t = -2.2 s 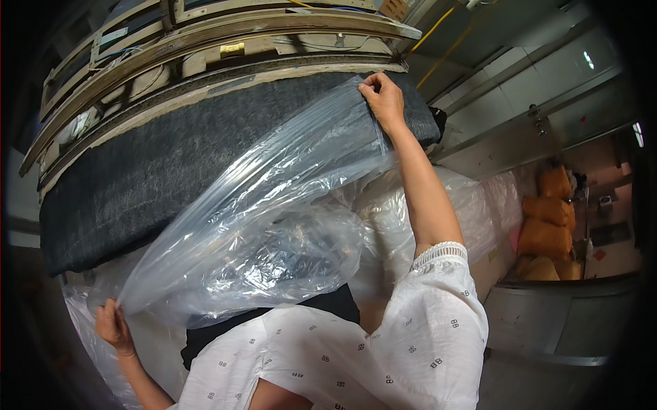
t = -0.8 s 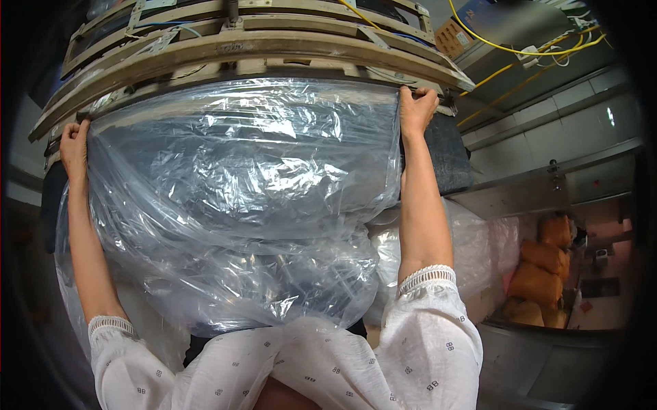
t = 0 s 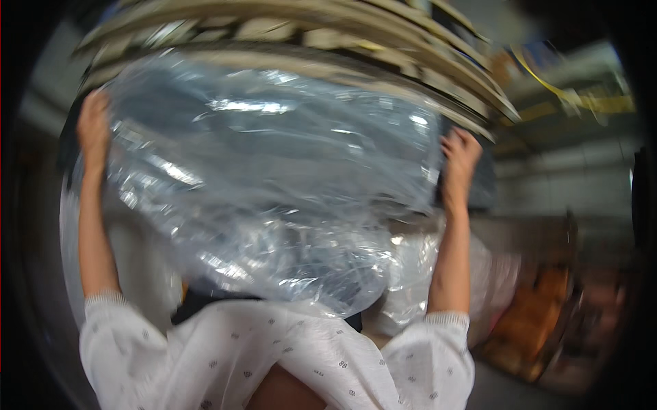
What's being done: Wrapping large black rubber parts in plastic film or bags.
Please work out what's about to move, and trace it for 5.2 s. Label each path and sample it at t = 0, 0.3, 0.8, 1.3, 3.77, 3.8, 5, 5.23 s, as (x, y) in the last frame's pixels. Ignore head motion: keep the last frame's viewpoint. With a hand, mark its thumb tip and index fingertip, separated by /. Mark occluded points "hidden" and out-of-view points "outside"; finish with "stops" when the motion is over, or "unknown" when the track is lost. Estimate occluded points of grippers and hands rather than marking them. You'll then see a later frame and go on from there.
clear plastic bag: (272, 179) (256, 216) (289, 226) (257, 230) hidden hidden hidden hidden
clear plastic sheet: hidden hidden hidden hidden hidden hidden (427, 269) (488, 299)
left hand: (101, 98)/(102, 91) (154, 199)/(156, 187) (240, 204)/(227, 184) (219, 244)/(205, 231) (132, 286)/(135, 281) (123, 282)/(127, 278) (376, 211)/(384, 207) (425, 282)/(436, 251)
right hand: (454, 138)/(457, 132) (405, 243)/(423, 219) (357, 257)/(368, 233) (285, 243)/(284, 219) (479, 221)/(472, 214) (480, 228)/(473, 222) (452, 267)/(449, 261) (465, 241)/(461, 236)

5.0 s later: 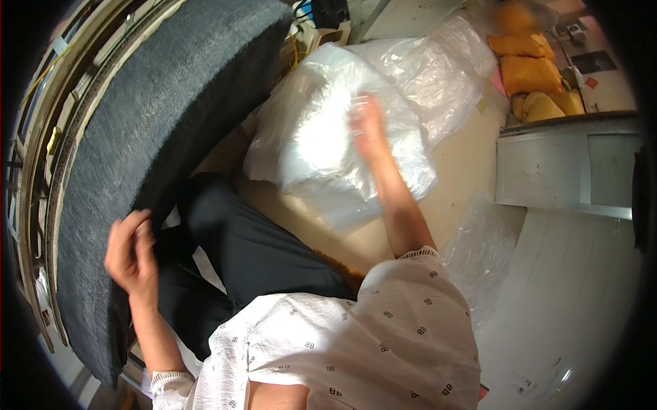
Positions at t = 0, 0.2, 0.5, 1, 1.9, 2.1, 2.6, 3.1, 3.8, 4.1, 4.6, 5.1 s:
clear plastic sheet: (339, 133) (334, 113) (252, 120) (201, 208) (167, 224) (179, 230) (170, 216) (151, 218) (136, 248) (131, 237) stops
clear plastic sheet: hidden hidden hidden hidden hidden hidden hidden (202, 409) outside outside outside (136, 274)
left hand: (143, 225)/(143, 213) (258, 210)/(231, 163) (165, 289)/(166, 269) unknown
right hand: (362, 101)/(356, 98) (213, 125)/(205, 127) unknown

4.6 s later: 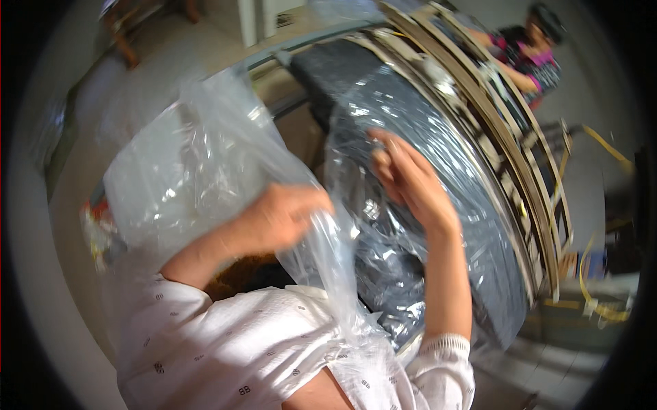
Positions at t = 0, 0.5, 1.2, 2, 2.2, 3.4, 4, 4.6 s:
clear plastic sheet: (406, 220) (406, 220) (406, 220) (406, 220) (406, 220) (408, 219) (398, 223) (392, 227)
clear plastic sheet: (287, 195) (465, 299) (472, 373) (437, 263) (418, 264) (415, 224) (410, 221) (403, 226)
left hand: (320, 215)/(330, 212) (531, 249)/(542, 224) (513, 331)/(507, 329) (405, 46)/(401, 38) (373, 97)/(364, 92) (426, 92)/(411, 86) (390, 77)/(380, 73) (393, 66)/(390, 66)
right hand: (397, 150)/(376, 140) outside (498, 361)/(514, 356) (515, 327)/(511, 330) (502, 330)/(499, 341) (503, 322)/(502, 335) (500, 348)/(502, 344) (491, 360)/(489, 357)

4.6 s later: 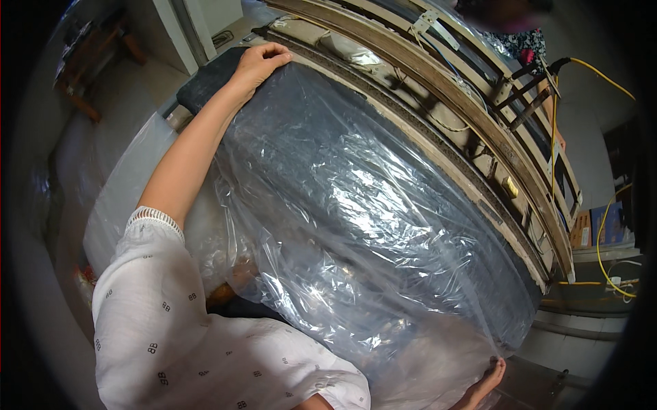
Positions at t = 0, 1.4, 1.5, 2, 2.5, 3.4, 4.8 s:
clear plastic sheet: (354, 236) (388, 279) (401, 271) (380, 246) (382, 242) (382, 259) (366, 219)
clear plastic sheet: (344, 246) (406, 296) (420, 290) (397, 256) (399, 249) (398, 271) (370, 225)
left hand: (290, 56)/(289, 57) (169, 63)/(174, 58) (177, 51)/(186, 48) (246, 29)/(243, 30) (252, 28)/(246, 29) (205, 18)/(209, 21) (263, 32)/(265, 33)
right hand: (501, 362)/(499, 358) (526, 301)/(526, 300) (553, 303)/(552, 301) (545, 269)/(542, 270) (541, 266)/(544, 275) (527, 303)/(519, 303) (543, 285)/(542, 285)

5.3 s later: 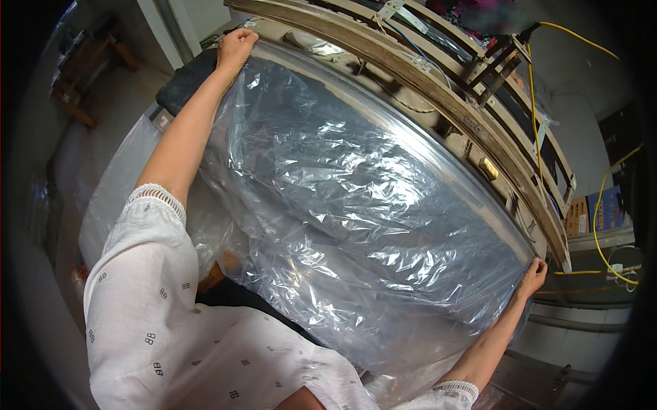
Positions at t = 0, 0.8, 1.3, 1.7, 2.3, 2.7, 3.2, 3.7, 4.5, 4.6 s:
clear plastic sheet: (354, 215) (341, 211) (310, 192) (319, 203) (390, 305) (363, 305) (407, 321) (373, 274) (270, 204) (272, 205)
clear plastic sheet: (354, 215) (341, 211) (310, 192) (319, 203) (390, 305) (387, 321) (415, 317) (373, 274) (270, 204) (272, 205)
left hand: (257, 35)/(254, 36) (242, 33)/(237, 41) (199, 44)/(206, 45) (205, 35)/(207, 43) (465, 273)/(472, 262) (347, 128)/(343, 128) (177, 64)/(177, 72) (212, 61)/(208, 62) (228, 43)/(230, 48) (226, 44)/(228, 48)
right hand: (538, 258)/(537, 261) (550, 263)/(545, 265) (523, 297)/(522, 303) (517, 293)/(516, 293) (472, 307)/(475, 307) outside (560, 335)/(571, 331) (527, 306)/(534, 295) (275, 160)/(279, 164) (292, 136)/(289, 143)

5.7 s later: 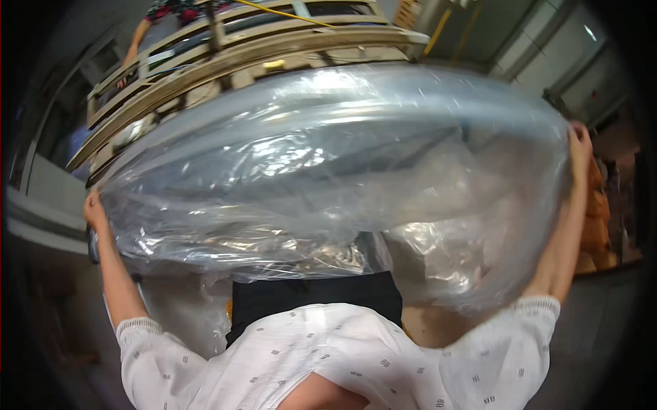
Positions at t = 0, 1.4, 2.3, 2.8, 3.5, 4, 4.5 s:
clear plastic sheet: (318, 184) (307, 210) (312, 213) (301, 196) (297, 219) (262, 209) (266, 186)
clear plastic sheet: (318, 184) (307, 210) (312, 213) (301, 196) (297, 219) (262, 209) (266, 186)
left hand: (94, 190)/(94, 192) (77, 238)/(75, 239) (76, 237)/(75, 239) (74, 245)/(71, 245) (83, 325)/(81, 319) (71, 219)/(72, 216) (75, 192)/(75, 192)
right hand: (572, 130)/(571, 123) (439, 103)/(431, 111) (445, 109)/(434, 108) (430, 62)/(421, 67) (366, 89)/(370, 86) (395, 70)/(394, 72) (388, 65)/(391, 66)

